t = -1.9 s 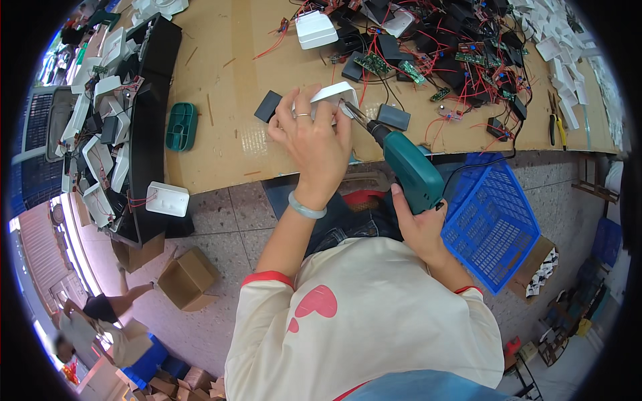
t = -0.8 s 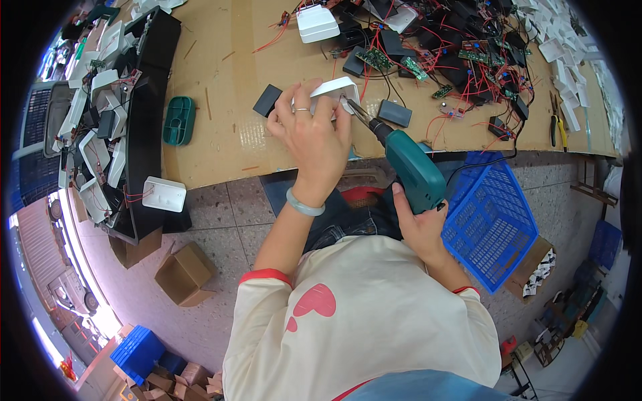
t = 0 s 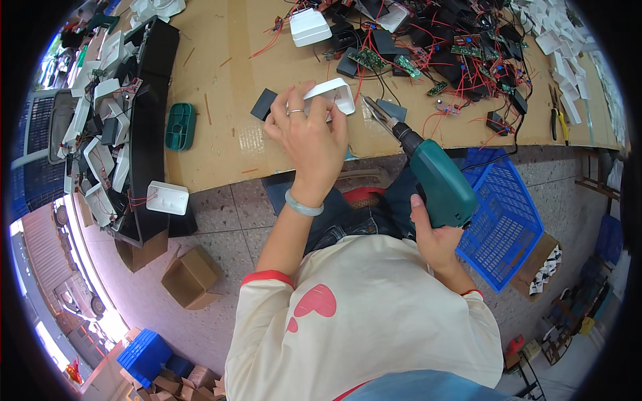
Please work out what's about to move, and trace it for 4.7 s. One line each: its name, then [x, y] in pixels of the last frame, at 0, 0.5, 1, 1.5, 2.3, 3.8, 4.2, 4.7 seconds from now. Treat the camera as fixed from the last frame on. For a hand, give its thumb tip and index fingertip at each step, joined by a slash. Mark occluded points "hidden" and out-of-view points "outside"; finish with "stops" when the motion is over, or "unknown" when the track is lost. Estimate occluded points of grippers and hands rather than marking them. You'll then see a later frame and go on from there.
green soldering gun: [438, 177] [442, 178] [447, 179] [446, 184] [419, 169] [423, 168] [419, 164] [415, 157]
left hand: [334, 110]/[330, 111] [334, 109]/[330, 109] [318, 144]/[320, 130] [325, 175]/[327, 169] [329, 107]/[325, 107] [333, 116]/[328, 114] [335, 103]/[331, 103] [338, 100]/[334, 100]
right hand: [411, 199]/[420, 183] [414, 198]/[423, 182] [417, 198]/[428, 184] [415, 203]/[424, 189] [398, 192]/[406, 177] [401, 192]/[410, 175] [399, 186]/[409, 173] [396, 178]/[407, 166]

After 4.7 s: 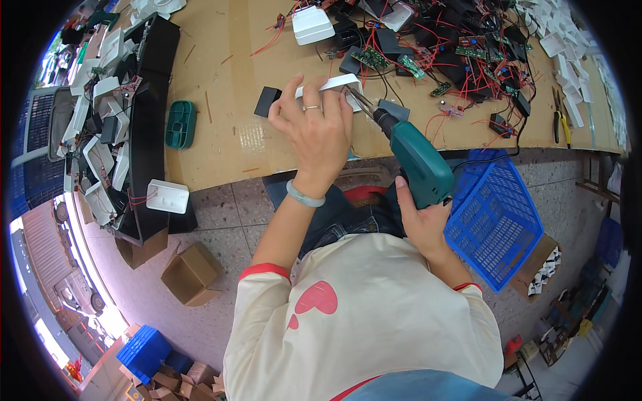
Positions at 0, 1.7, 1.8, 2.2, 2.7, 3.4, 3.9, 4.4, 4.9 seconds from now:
green soldering gun: [417, 158] [414, 158] [413, 159] [413, 161] [417, 163] [413, 158] [411, 161] [413, 162] [438, 174]
right hand: [398, 179]/[409, 167] [395, 180]/[405, 169] [394, 181]/[404, 169] [394, 182]/[405, 169] [398, 182]/[410, 170] [394, 181]/[406, 167] [393, 183]/[405, 169] [394, 184]/[406, 168] [410, 192]/[419, 179]

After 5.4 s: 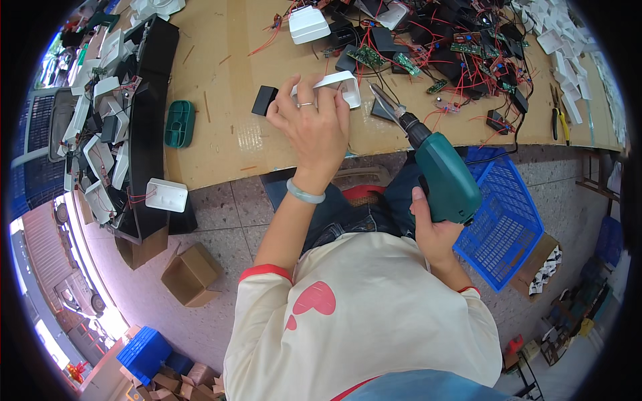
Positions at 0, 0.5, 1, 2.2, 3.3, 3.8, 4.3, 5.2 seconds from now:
green soldering gun: [443, 172] [449, 171] [464, 163] [485, 147] [474, 147] [463, 152] [444, 152] [436, 158]
white plastic casing: [328, 92] [333, 91] [186, 62] hidden hidden hidden hidden hidden
black battery box with wired circuit board: [265, 100] [267, 100] [224, 123] hidden hidden hidden hidden hidden
white plastic casing: [309, 25] [309, 25] [309, 25] [297, 82] [320, 91] stops
black modules with red and black wires: hidden hidden [290, 4] [290, 4] [283, 6] [245, 57] [202, 89] [226, 87]
left hand: [338, 97]/[330, 98] [337, 95]/[330, 92] [181, 72]/[183, 72] [288, 92]/[276, 77] [249, 41]/[246, 43] [185, 66]/[189, 60] [172, 54]/[181, 47] [316, 107]/[311, 102]
right hand: [414, 190]/[424, 175] [418, 188]/[426, 177] [432, 180]/[436, 165] [454, 160]/[456, 153] [441, 167]/[446, 151] [427, 170]/[434, 154] [417, 175]/[423, 159] [412, 181]/[417, 164]

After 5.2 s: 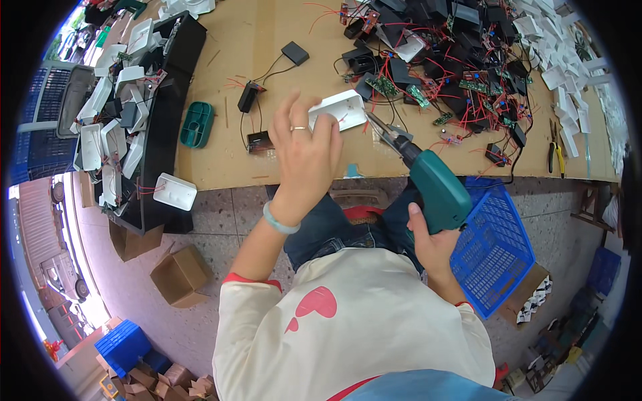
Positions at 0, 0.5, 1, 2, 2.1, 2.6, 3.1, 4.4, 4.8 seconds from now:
green soldering gun: [436, 185] [418, 169] [414, 166] [415, 172] stops
left hand: [333, 128]/[329, 123] [340, 119]/[338, 111] stops
right hand: [412, 205]/[419, 190] [400, 189]/[407, 176] [396, 186]/[403, 176] [397, 190]/[403, 181] stops

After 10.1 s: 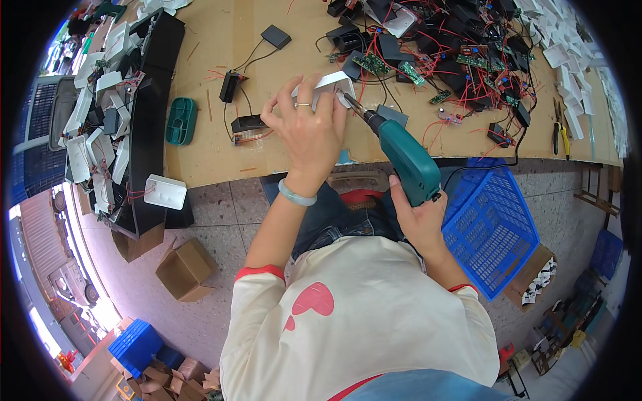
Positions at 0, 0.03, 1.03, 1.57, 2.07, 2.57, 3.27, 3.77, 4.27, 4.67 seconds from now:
green soldering gun: [407, 157] [407, 157] [413, 155] [412, 154] [411, 156] [415, 156] [412, 154] [419, 159] [440, 167] [480, 154]
right hand: [393, 182]/[402, 166] [393, 181]/[403, 166] [393, 179]/[402, 165] [392, 178]/[402, 163] [391, 180]/[400, 167] [394, 180]/[404, 167] [394, 176]/[402, 162] [398, 182]/[404, 169] [410, 189]/[419, 172] [450, 174]/[450, 157]

